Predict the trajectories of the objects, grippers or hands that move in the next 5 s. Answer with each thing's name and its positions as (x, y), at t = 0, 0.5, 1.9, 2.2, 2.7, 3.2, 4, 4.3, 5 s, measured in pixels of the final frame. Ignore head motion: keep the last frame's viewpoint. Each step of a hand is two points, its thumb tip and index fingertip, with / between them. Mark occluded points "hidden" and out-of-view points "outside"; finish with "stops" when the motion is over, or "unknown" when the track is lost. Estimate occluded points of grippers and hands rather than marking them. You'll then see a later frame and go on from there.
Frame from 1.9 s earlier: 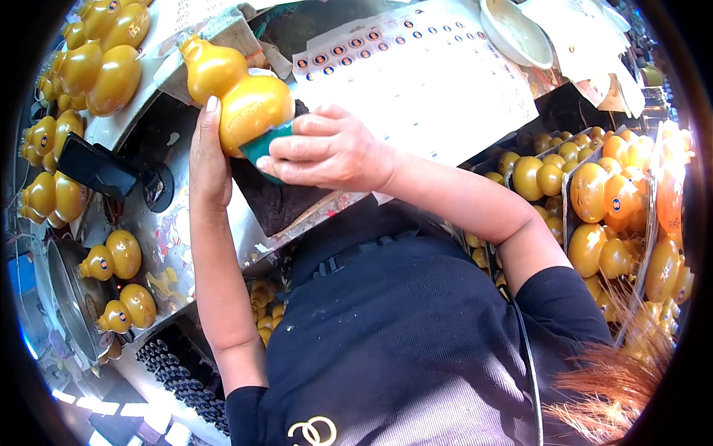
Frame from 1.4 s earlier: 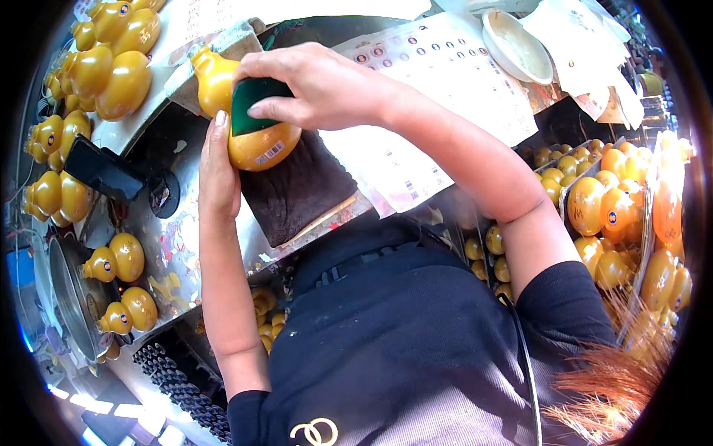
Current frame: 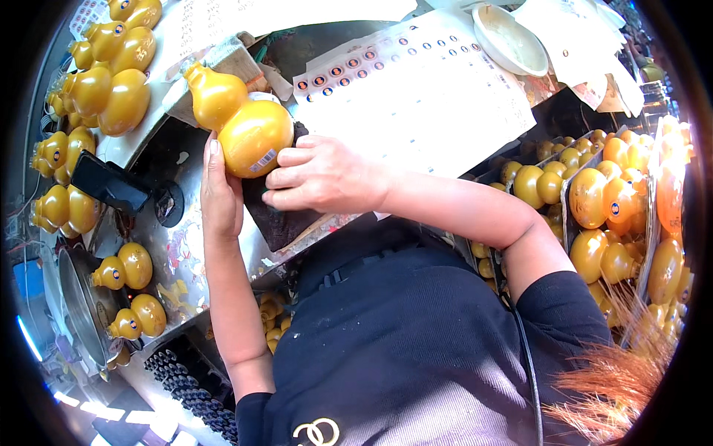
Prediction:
yellow gourd-shaped bottle: (241, 123) (225, 129) (241, 128) (246, 132) (244, 163) (243, 134) stops
green squeegee card: hidden (342, 113) (428, 111) (375, 87) (298, 129) (356, 168) (352, 166) (350, 170) (345, 170)
left hand: (208, 144)/(225, 123) (256, 172)/(206, 137) (269, 176)/(212, 138) (271, 185)/(221, 150) (269, 183)/(212, 153) (239, 169)/(223, 141) (239, 172)/(222, 142) (246, 177)/(221, 142) (245, 177)/(220, 143)
right hand: (291, 195)/(286, 197) (344, 92)/(331, 87) (397, 68)/(378, 52) (294, 90)/(227, 66) (230, 158)/(175, 174) (271, 156)/(284, 123) (278, 153)/(276, 117) (277, 163)/(277, 118) (275, 156)/(276, 118)

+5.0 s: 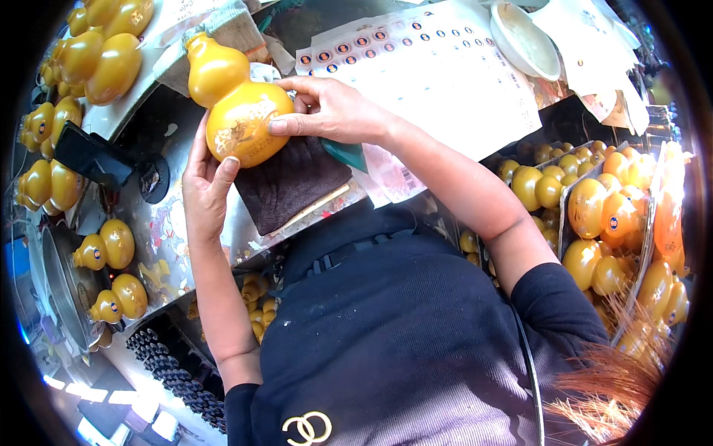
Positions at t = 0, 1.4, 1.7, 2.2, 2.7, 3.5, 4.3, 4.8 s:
green squeegee card: (345, 153) (301, 151) (334, 125) (331, 134) (336, 144) (330, 142) (327, 129) (292, 110)
left hand: (237, 153)/(213, 114) (227, 145)/(217, 108) (219, 142)/(211, 109) (218, 134)/(219, 106) (213, 137)/(221, 110) (197, 130)/(214, 104) (188, 130)/(215, 108) (197, 121)/(214, 102)
right hand: (272, 132)/(275, 92) (304, 150)/(318, 136) (341, 108)/(334, 102) (262, 101)/(276, 94) (269, 110)/(279, 93) (271, 86)/(274, 92) (294, 66)/(285, 91) (286, 112)/(302, 79)

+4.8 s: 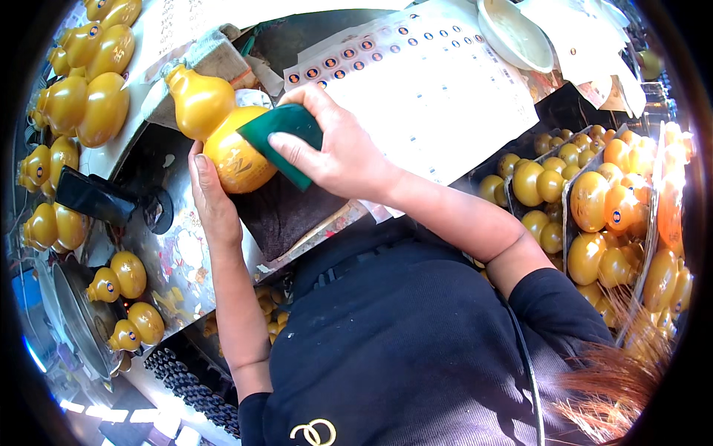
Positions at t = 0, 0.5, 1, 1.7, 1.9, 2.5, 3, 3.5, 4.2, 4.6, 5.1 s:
yellow gourd-shaped bottle: (225, 132) (232, 127) (231, 125) (226, 128) (226, 128) (226, 130) (223, 131) (223, 131) (224, 126) (223, 125) (231, 117)
green squeegee card: (283, 139) (260, 180) (244, 217) (228, 155) (216, 143) (271, 121) (281, 116) (286, 131) (288, 137) (258, 141) (241, 179)
gold calligraphy decal: (245, 165) (245, 146) (246, 148) (246, 152) (246, 154) (246, 157) (239, 161) (240, 160) (240, 159) (244, 146) (250, 129)
left hand: (191, 157)/(206, 133) (194, 122)/(219, 109) (196, 124)/(217, 110) (170, 139)/(211, 112) (167, 147)/(206, 117) (222, 150)/(207, 124) (203, 170)/(193, 133) (205, 167)/(199, 133) (199, 158)/(205, 127) (198, 153)/(209, 125) (200, 146)/(217, 121)
right hand: (277, 142)/(289, 106) (279, 193)/(262, 184) (264, 217)/(247, 211) (240, 160)/(208, 140) (224, 143)/(201, 128) (262, 124)/(269, 91) (278, 118)/(283, 81) (278, 146)/(297, 106) (278, 139)/(284, 107) (257, 154)/(243, 119) (257, 177)/(230, 176)

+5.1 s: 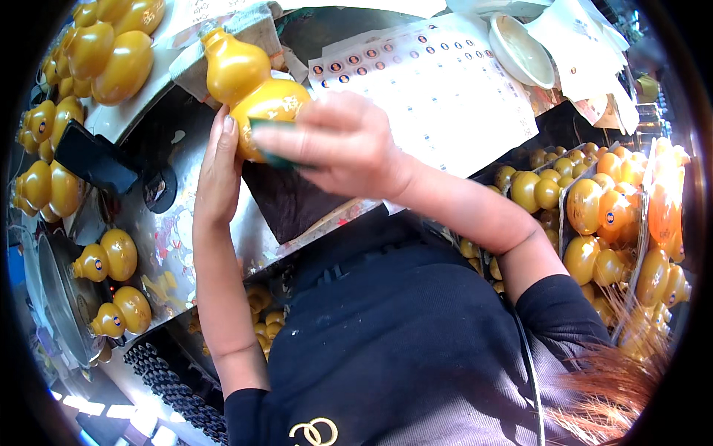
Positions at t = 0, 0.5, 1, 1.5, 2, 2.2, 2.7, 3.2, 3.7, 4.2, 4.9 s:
yellow gourd-shaped bottle: (255, 96) (256, 99) (251, 102) (239, 116) (230, 119) (230, 122) (229, 127) (248, 118) (256, 115) (263, 110) (259, 109)
green squeegee card: (276, 145) (281, 188) (304, 172) (328, 97) (456, 87) (440, 76) (454, 61) (447, 85) (343, 77) (319, 72) (331, 105)
gold calligraphy decal: (273, 110) (269, 121) (263, 128) (261, 143) (247, 147) (249, 151) (249, 155) (272, 154) (279, 146) stops
left hand: (224, 117)/(239, 99) (220, 117)/(236, 99) (212, 121)/(229, 103) (202, 129)/(220, 114) (170, 148)/(182, 125) (167, 152)/(177, 129) (165, 154)/(176, 132) (181, 124)/(184, 110) (218, 93)/(221, 84) (226, 92)/(220, 80) (223, 88)/(219, 79)
right hand: (290, 148)/(268, 138) (296, 182)/(278, 184) (321, 167)/(307, 166) (323, 89)/(327, 76) (453, 49)/(444, 44) (424, 44)/(417, 38) (420, 45)/(416, 37) (405, 52)/(407, 52) (253, 78)/(260, 72) (235, 43)/(248, 34) (241, 76)/(261, 70)

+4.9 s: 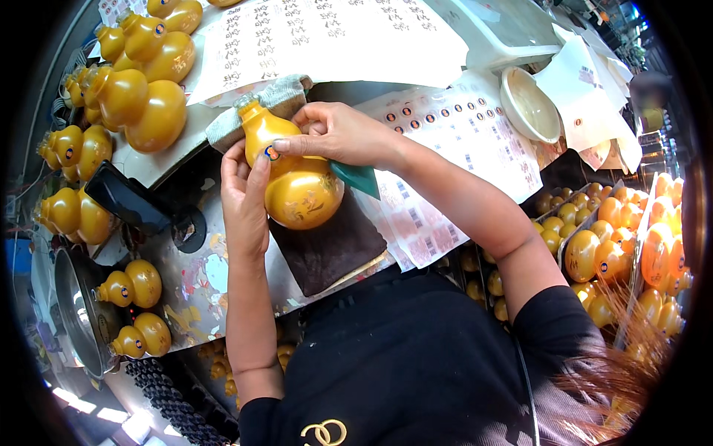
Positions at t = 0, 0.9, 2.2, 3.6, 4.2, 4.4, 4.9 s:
green squeegee card: (356, 177) (356, 177) (353, 181) (353, 181) (351, 124) (297, 142) (303, 131)
left hand: (260, 154)/(253, 140) (254, 153)/(252, 138) (258, 158)/(254, 141) (255, 155)/(260, 141) (244, 154)/(259, 141) stops
right hand: (278, 149)/(292, 135) (282, 148)/(292, 141) (282, 154)/(296, 139) (282, 160)/(294, 140) (340, 94)/(322, 112) (295, 148)/(301, 119) (298, 143)/(310, 116)

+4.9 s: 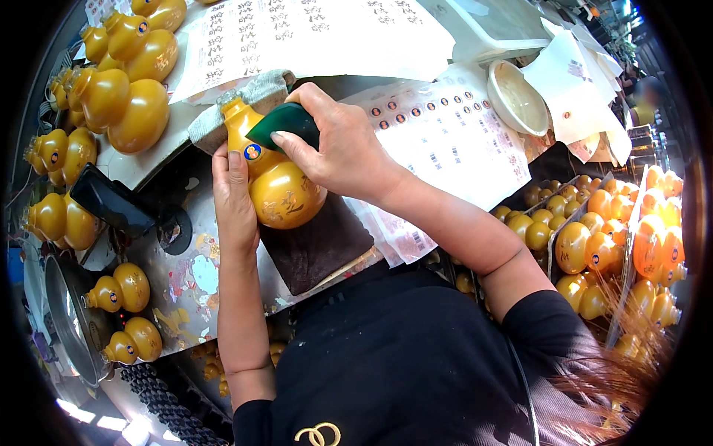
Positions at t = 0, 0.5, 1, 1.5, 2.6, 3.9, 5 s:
yellow gourd-shaped bottle: (273, 172) (273, 166) (275, 163) (274, 164) (283, 159) (314, 353) (317, 355)
green squeegee card: (285, 126) (263, 122) (240, 114) (225, 110) (298, 53) (232, 200) (230, 254)
small round blue sticker: (252, 152) (252, 149) (253, 147) (252, 146) (264, 140) hidden hidden
left hand: (229, 151)/(244, 137) (226, 150)/(244, 135) (224, 151)/(246, 134) (224, 153)/(242, 134) (221, 108)/(213, 95) (310, 363)/(310, 366) (323, 392)/(324, 395)
right hand: (281, 138)/(292, 111) (267, 128)/(264, 99) (249, 116)/(232, 97) (242, 112)/(221, 97) (287, 56)/(290, 41) (223, 201)/(211, 178) (221, 256)/(209, 237)

